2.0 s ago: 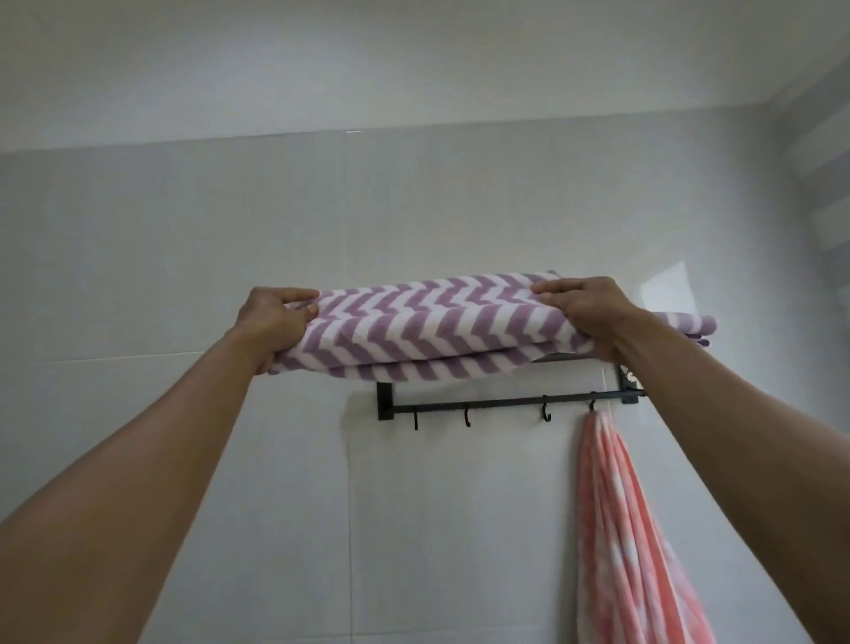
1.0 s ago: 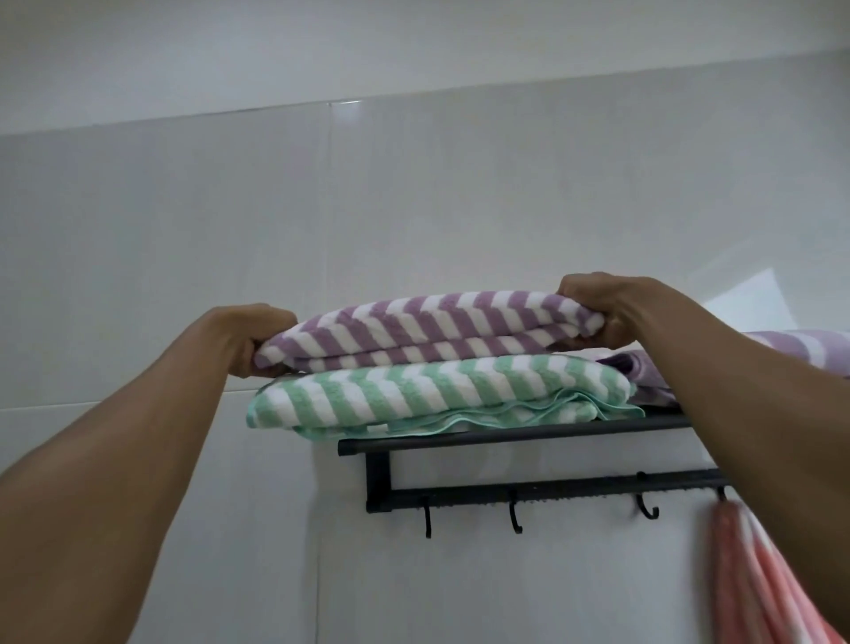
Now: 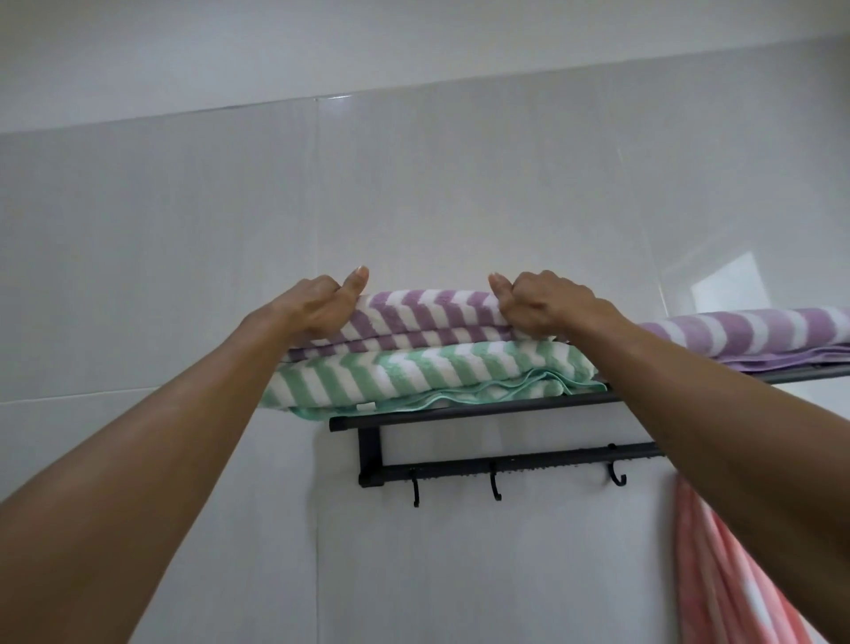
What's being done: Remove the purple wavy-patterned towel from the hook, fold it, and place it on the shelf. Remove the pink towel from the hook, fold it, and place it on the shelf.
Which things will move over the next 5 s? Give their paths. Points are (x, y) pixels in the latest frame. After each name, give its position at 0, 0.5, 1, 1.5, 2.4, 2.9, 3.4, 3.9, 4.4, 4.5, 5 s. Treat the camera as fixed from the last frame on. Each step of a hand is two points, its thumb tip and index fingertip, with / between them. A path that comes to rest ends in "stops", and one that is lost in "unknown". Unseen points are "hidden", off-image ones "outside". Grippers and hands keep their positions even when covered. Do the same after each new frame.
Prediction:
pink and white checkered towel: (724, 582) (724, 582) (724, 582) (724, 582) (724, 582) outside outside outside hidden hidden hidden
left hand: (361, 265)/(335, 301) (294, 240)/(284, 316) (379, 411)/(370, 498) outside outside (718, 515)/(704, 507) (709, 502)/(702, 487) (758, 557)/(771, 568) outside outside unknown
right hand: (494, 272)/(519, 291) (499, 278)/(508, 291) (743, 453)/(744, 498) outside outside (737, 521)/(726, 504) (740, 497)/(710, 476) (803, 590)/(793, 582) outside outside unknown

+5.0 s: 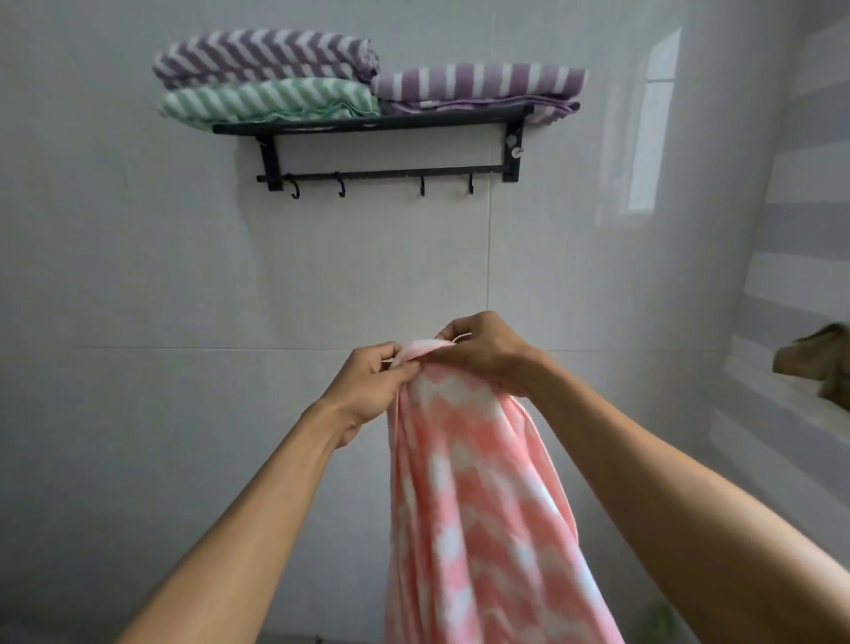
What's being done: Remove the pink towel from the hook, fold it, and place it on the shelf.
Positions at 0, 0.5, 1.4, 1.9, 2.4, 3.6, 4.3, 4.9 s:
pink and white checkered towel: (478, 511) (401, 474) (403, 448) (422, 455) (413, 446) (412, 467) (439, 469) (456, 449)
left hand: (418, 364)/(419, 373) (319, 344)/(312, 354) (361, 313)/(371, 326) (399, 318)/(407, 339) (404, 326)/(394, 340) (377, 383)/(361, 380) (373, 357)/(364, 371) (352, 366)/(347, 374)
right hand: (418, 357)/(435, 356) (403, 313)/(404, 330) (401, 278)/(402, 307) (418, 286)/(408, 291) (431, 272)/(422, 298) (453, 312)/(450, 323) (436, 347)/(438, 311) (475, 316)/(477, 335)

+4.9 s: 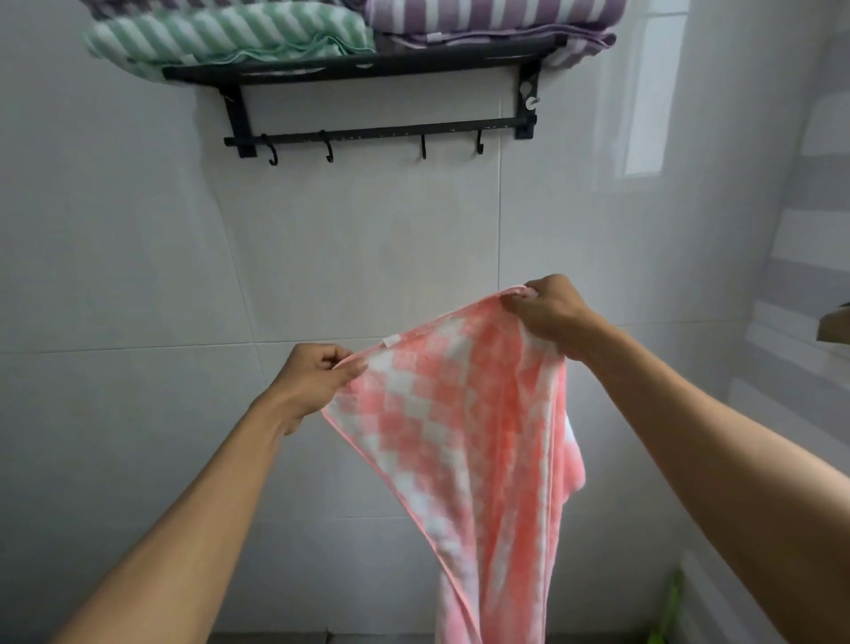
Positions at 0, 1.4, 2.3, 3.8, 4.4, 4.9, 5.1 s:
pink and white checkered towel: (481, 445) (452, 482) (449, 486) (437, 453) (421, 443) (412, 446) (412, 443)
left hand: (366, 364)/(361, 374) (406, 329)/(402, 324) (392, 345)/(379, 306) (330, 333)/(300, 312) (294, 288)/(298, 295) (290, 279)/(284, 291) (289, 292)/(279, 299)
right hand: (512, 296)/(512, 318) (425, 319)/(429, 322) (398, 343)/(420, 342) (527, 303)/(541, 298) (549, 291)/(550, 281) (551, 251)/(553, 261) (546, 247)/(553, 259)

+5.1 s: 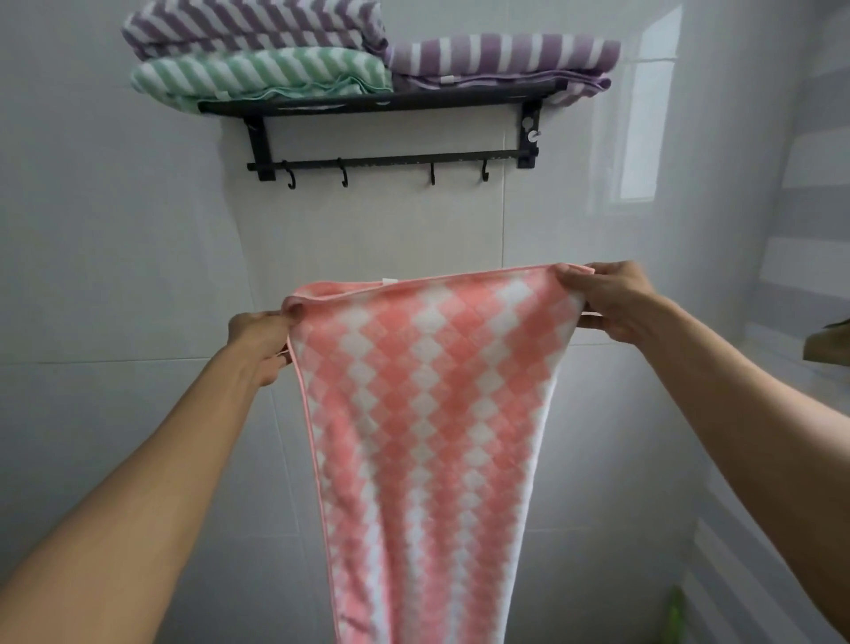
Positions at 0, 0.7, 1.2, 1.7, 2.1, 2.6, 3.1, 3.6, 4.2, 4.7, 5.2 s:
pink and white checkered towel: (425, 451) (430, 450) (431, 453) (433, 461) (425, 494) (417, 506) (413, 491) (416, 512) (397, 497) (424, 525) (417, 507)
left hand: (311, 308)/(301, 314) (311, 321)/(309, 328) (303, 342)/(289, 324) (311, 340)/(298, 338) (338, 461)/(331, 471) (317, 399)/(313, 405) (330, 399)/(325, 402) (305, 383)/(309, 386) (291, 353)/(298, 359) (303, 412)/(300, 415) (297, 360)/(271, 350)
right hand: (550, 270)/(556, 281) (547, 285)/(542, 282) (551, 304)/(545, 286) (532, 302)/(532, 303) (503, 454)/(521, 474) (498, 406)/(490, 412) (501, 396)/(488, 405) (511, 370)/(493, 379) (500, 364)/(482, 376) (501, 394)/(493, 403) (507, 338)/(516, 347)

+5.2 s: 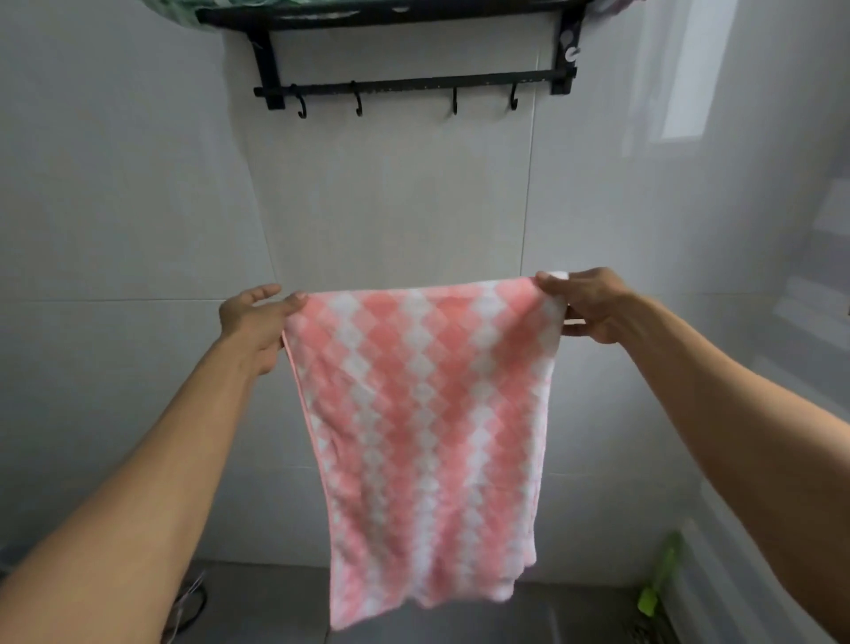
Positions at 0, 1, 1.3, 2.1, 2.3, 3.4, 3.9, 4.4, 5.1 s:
pink and white checkered towel: (428, 445) (447, 440) (438, 442) (421, 376) (421, 425) (429, 438) (425, 404) stops
left hand: (309, 298)/(283, 287) (323, 310)/(316, 296) (319, 301)/(311, 290) (319, 281)/(313, 261) (331, 344)/(320, 343) (323, 357)/(304, 356) (320, 320)/(290, 306) (330, 357)/(317, 316) (335, 353)/(325, 355)
right hand: (528, 281)/(536, 291) (548, 278)/(553, 273) (549, 287)/(549, 275) (530, 240)/(537, 218) (519, 313)/(525, 332) (520, 337)/(514, 351) (527, 307)/(539, 300) (543, 333)/(534, 305) (525, 330)/(524, 328)

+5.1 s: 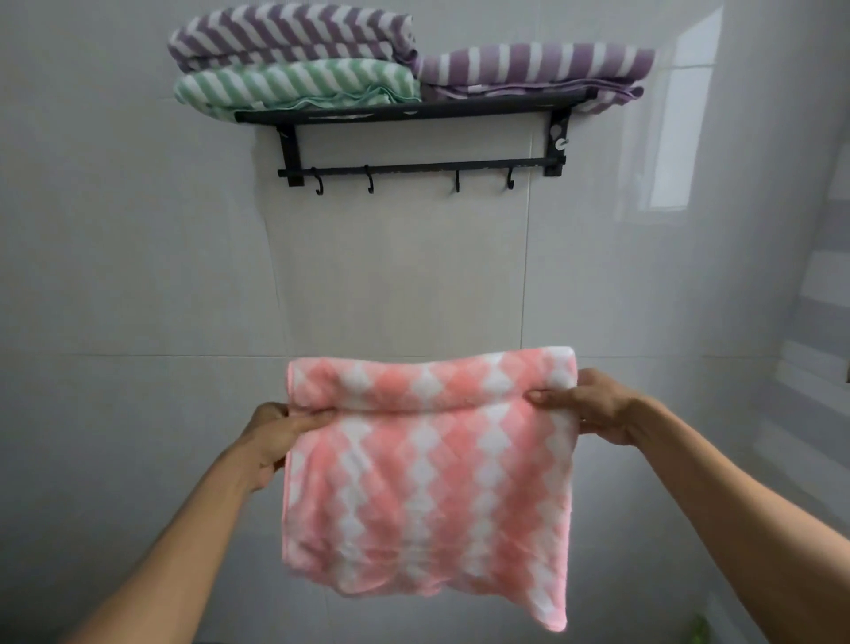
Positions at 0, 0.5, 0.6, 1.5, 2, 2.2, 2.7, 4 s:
pink and white checkered towel: (430, 475) (422, 496) (416, 478) (405, 385) (421, 410) (422, 416) (421, 432) (522, 392)
left hand: (341, 418)/(331, 419) (315, 434)/(322, 442) (314, 422)/(323, 436) (264, 321)/(279, 296) (280, 383)/(294, 387) (290, 357)/(301, 379) (314, 404)/(317, 414) (363, 341)/(354, 340)
right hand: (525, 400)/(525, 395) (512, 423)/(496, 441) (517, 395)/(493, 424) (564, 347)/(556, 329) (543, 391)/(548, 392) (556, 388)/(564, 392) (532, 399)/(531, 396) (788, 341)/(760, 379)

